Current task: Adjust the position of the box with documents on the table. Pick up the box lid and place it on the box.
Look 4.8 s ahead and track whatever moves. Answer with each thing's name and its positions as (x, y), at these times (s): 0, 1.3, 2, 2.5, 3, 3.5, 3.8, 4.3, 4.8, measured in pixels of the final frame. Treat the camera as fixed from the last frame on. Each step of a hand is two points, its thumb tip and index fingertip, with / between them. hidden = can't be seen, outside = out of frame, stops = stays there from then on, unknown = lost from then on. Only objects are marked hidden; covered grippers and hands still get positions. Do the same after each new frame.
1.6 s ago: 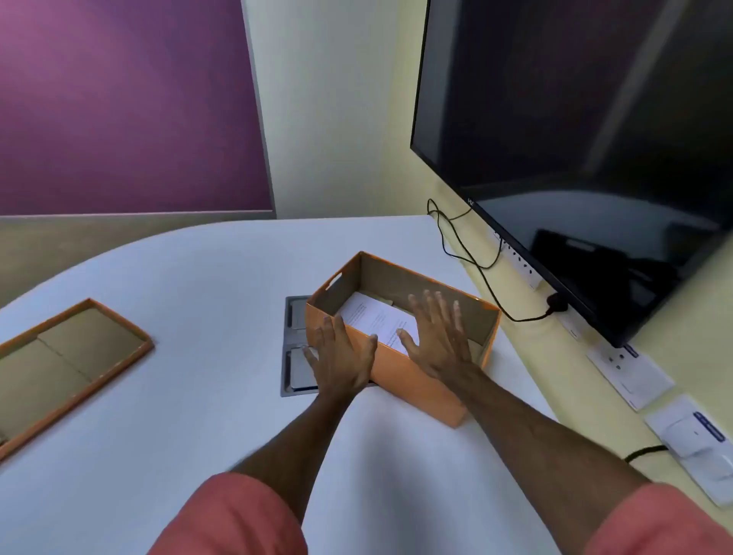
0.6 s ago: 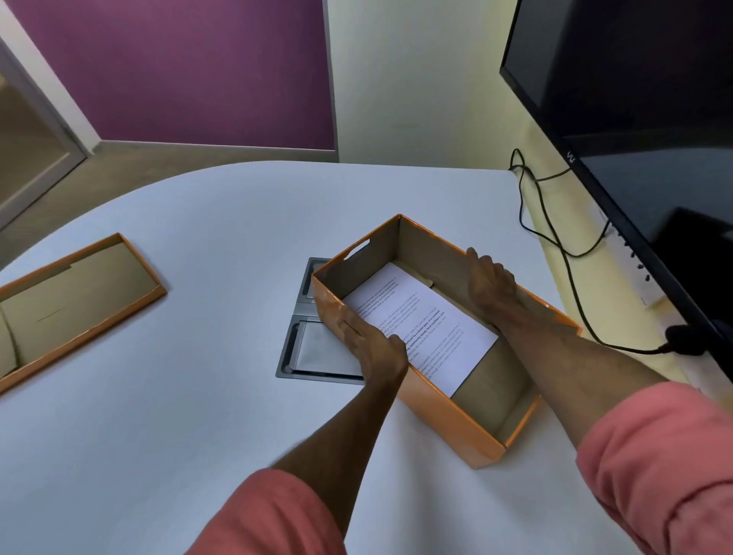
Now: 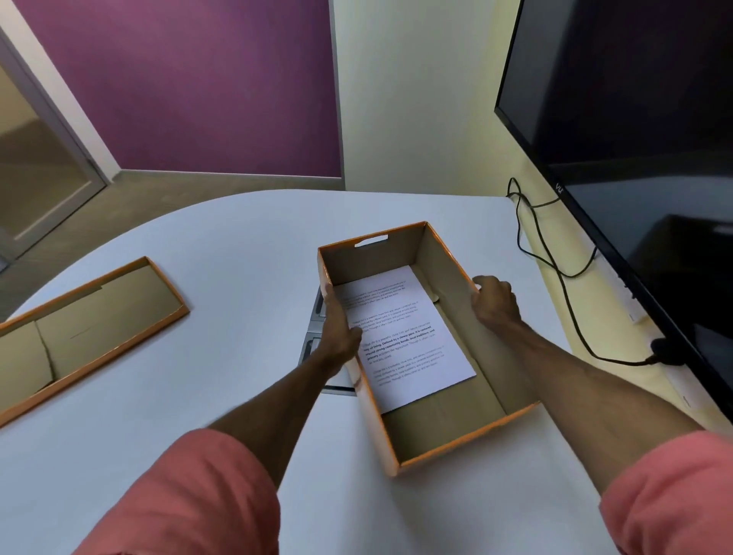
orange cardboard box with document: (418, 343) (327, 461) (336, 471) (352, 422) stops
orange box lid: (80, 335) (80, 335) (80, 335) (80, 335) (80, 335) (80, 335) (80, 335) (80, 335) (95, 339)
left hand: (391, 319)/(351, 278) (202, 452)/(209, 411) (225, 468)/(218, 425) (220, 453)/(209, 404) (126, 412)/(115, 357) outside outside (17, 367)/(27, 340) (43, 378)/(49, 354)
right hand: (480, 293)/(478, 287) (376, 472)/(381, 447) (353, 478)/(387, 453) (340, 446)/(381, 418) (208, 398)/(261, 351) (49, 369)/(114, 319) (12, 351)/(75, 312) (35, 358)/(82, 331) (74, 370)/(106, 346)

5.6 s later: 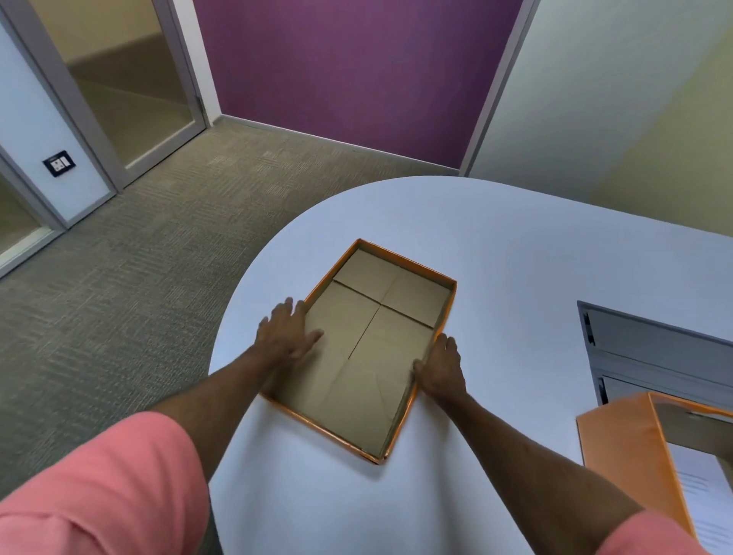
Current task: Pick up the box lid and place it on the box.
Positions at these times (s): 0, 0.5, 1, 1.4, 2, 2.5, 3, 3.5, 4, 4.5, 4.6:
orange box lid: (362, 346) (364, 349) (450, 309) (618, 322) outside outside outside outside outside outside outside
left hand: (321, 329)/(300, 300) (316, 331)/(302, 320) (376, 293)/(372, 274) (591, 268)/(600, 246) outside outside outside outside/(732, 397) outside/(698, 458) outside/(704, 492) outside/(708, 504)
right hand: (418, 361)/(440, 338) (442, 372)/(447, 348) (544, 326)/(544, 301) (716, 377)/(705, 348) outside outside outside outside outside outside outside

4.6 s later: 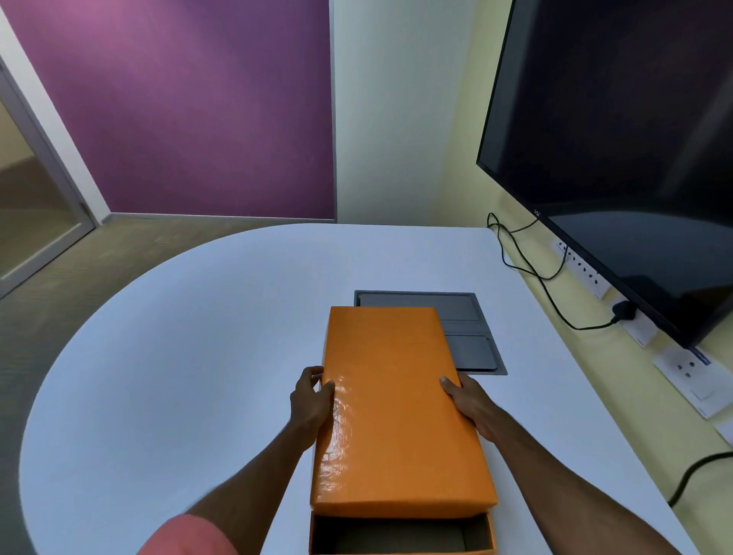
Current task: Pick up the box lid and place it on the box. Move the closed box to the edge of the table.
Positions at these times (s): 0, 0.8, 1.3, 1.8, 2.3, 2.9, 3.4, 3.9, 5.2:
orange cardboard box with document: (403, 534) (403, 534) (403, 534) (403, 534) (403, 534) hidden hidden hidden outside
orange box lid: (396, 406) (396, 429) (396, 434) (393, 434) (396, 435) (397, 434) (397, 437) (396, 438) (498, 419)
left hand: (335, 378)/(325, 369) (338, 425)/(322, 412) (338, 449)/(318, 436) (338, 453)/(319, 442) (359, 406)/(329, 378) (375, 391)/(349, 359) (370, 403)/(344, 360) (358, 421)/(324, 387) (464, 396)/(420, 355)
right hand: (441, 375)/(445, 374) (447, 419)/(464, 417) (444, 448)/(473, 437) (441, 454)/(471, 444) (415, 406)/(450, 369) (394, 388)/(423, 352) (401, 389)/(430, 351) (420, 421)/(463, 391) (523, 412)/(572, 374)

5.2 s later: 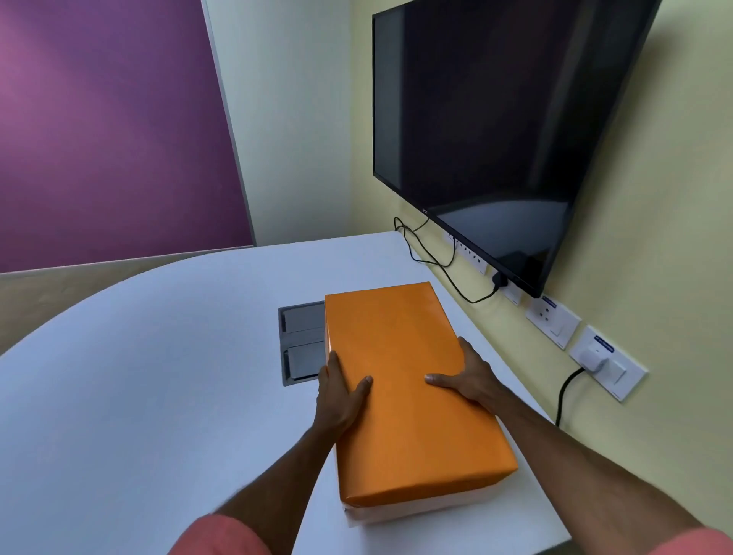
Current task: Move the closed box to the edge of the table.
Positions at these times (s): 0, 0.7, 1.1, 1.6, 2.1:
orange cardboard box with document: (421, 506) (568, 513) (585, 527) (584, 521) (581, 522)
orange box lid: (407, 387) (510, 402) (524, 414) stops
left hand: (374, 374)/(335, 349) (484, 393)/(433, 372) (501, 403)/(449, 382) (503, 405)/(451, 382) (466, 386)/(427, 364)
right hand: (424, 376)/(460, 336) (527, 392)/(536, 353) (541, 402)/(548, 361) (543, 401)/(550, 361) (507, 356)/(518, 335)

